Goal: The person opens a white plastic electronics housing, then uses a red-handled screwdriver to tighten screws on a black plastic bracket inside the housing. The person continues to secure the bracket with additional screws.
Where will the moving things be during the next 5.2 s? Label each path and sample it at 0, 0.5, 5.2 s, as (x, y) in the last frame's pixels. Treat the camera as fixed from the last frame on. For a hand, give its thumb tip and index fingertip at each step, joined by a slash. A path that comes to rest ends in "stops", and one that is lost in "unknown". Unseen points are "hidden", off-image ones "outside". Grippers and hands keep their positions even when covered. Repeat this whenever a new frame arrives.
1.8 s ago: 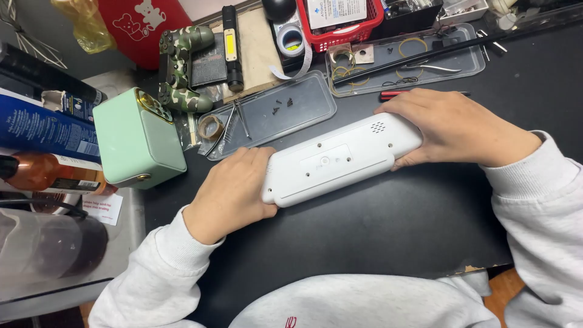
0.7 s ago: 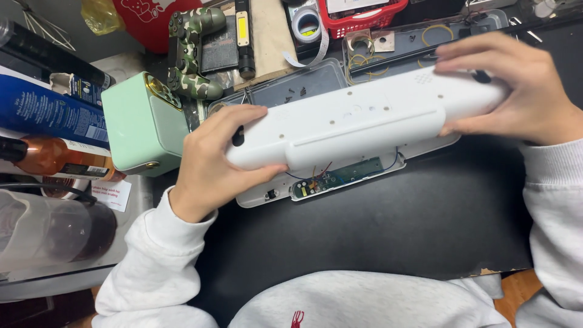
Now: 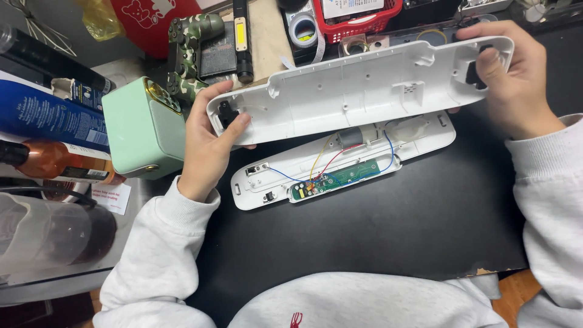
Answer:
white plastic housing shell with black brackets: (357, 93) (362, 82) (496, 2)
left hand: (248, 116)/(233, 86) (235, 113)/(233, 90) outside
right hand: (484, 52)/(465, 38) (525, 25)/(466, 29) outside/(556, 5)

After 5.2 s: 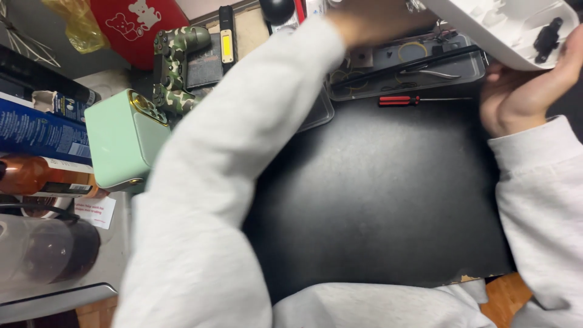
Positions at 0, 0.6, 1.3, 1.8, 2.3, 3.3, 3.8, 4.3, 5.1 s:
white plastic housing shell with black brackets: (478, 14) (254, 123) (262, 144) (265, 147) (274, 145) (269, 148) (272, 151) (270, 148) (277, 118)
red-handled screwdriver: (415, 100) (415, 100) (391, 100) (391, 105) (391, 105) (391, 105) (391, 105) (391, 105) (410, 98)
left hand: (442, 12)/outside (296, 184)/(269, 139) (270, 185)/(259, 145) (270, 182)/(258, 145) (274, 180)/(256, 144) (273, 179)/(255, 143) (274, 180)/(255, 144) (271, 181)/(261, 146) (271, 155)/(249, 117)
right hand: (581, 32)/(535, 17) (384, 171)/(361, 149) (389, 108)/(388, 102) unknown

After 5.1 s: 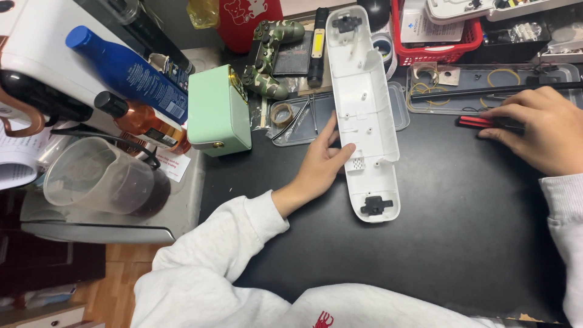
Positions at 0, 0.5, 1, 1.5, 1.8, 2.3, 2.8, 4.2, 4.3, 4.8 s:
white plastic housing shell with black brackets: (364, 115) (367, 119) (373, 120) stops
red-handled screwdriver: (496, 124) (492, 124) (478, 118) (496, 142) (447, 177) (438, 187) (437, 188) (439, 197) (438, 197) (436, 189)
left hand: (352, 147)/(335, 109) (355, 143)/(336, 110) (360, 145)/(342, 109) (359, 144)/(340, 108) (391, 189)/(392, 161) (406, 196)/(406, 197) (406, 199)/(408, 195) stops
right hand: (480, 130)/(485, 110) (483, 129)/(481, 115) (480, 123)/(481, 103) (515, 139)/(536, 119) (471, 175)/(476, 152) (449, 184)/(454, 169) (445, 189)/(460, 165) (424, 206)/(458, 189) (424, 208)/(458, 186) (439, 198)/(458, 160)

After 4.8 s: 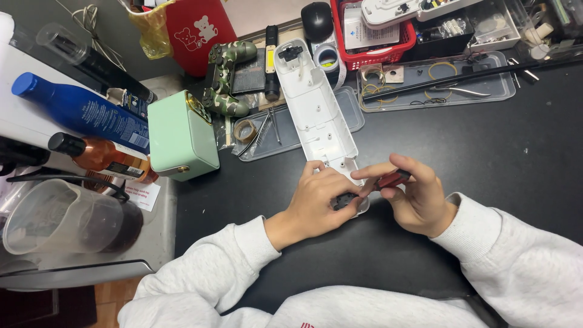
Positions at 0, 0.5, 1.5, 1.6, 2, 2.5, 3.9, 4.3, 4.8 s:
red-handled screwdriver: (378, 184) (380, 185) (380, 188) (381, 189) (380, 196) (379, 199) (379, 197) (376, 197) (376, 187)
right hand: (382, 192)/(390, 155) (382, 194)/(394, 161) (381, 199)/(392, 174) (377, 201)/(390, 176) (370, 210)/(385, 191) (370, 213)/(382, 197) (362, 200)/(372, 191) (362, 200)/(361, 196) (361, 199)/(370, 175)

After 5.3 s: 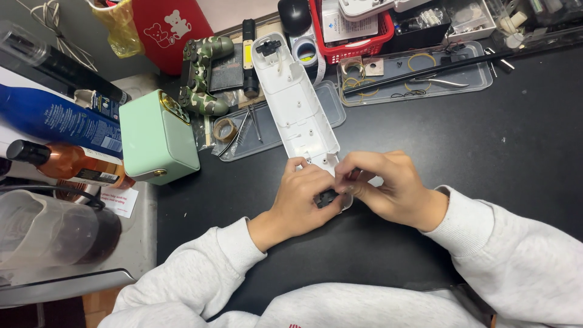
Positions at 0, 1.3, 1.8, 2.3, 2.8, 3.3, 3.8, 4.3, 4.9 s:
red-handled screwdriver: (352, 177) (354, 181) (354, 183) (354, 183) (359, 184) (361, 185) (359, 183) (356, 184) (360, 186)
right hand: (336, 183)/(336, 170) (340, 186)/(339, 180) (342, 187)/(342, 182) (342, 187)/(341, 180) (355, 193)/(350, 178) (362, 197)/(373, 170) (354, 195)/(375, 153) (354, 188)/(372, 157) (372, 187)/(370, 165)

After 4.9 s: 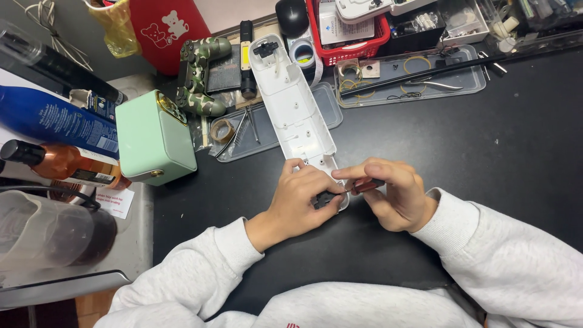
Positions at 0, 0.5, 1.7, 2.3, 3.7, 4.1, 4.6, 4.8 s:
right hand: (367, 189)/(365, 166) (346, 200)/(366, 169) (365, 185)/(377, 145) (353, 184)/(376, 149) (342, 187)/(360, 151) (343, 187)/(360, 149) stops

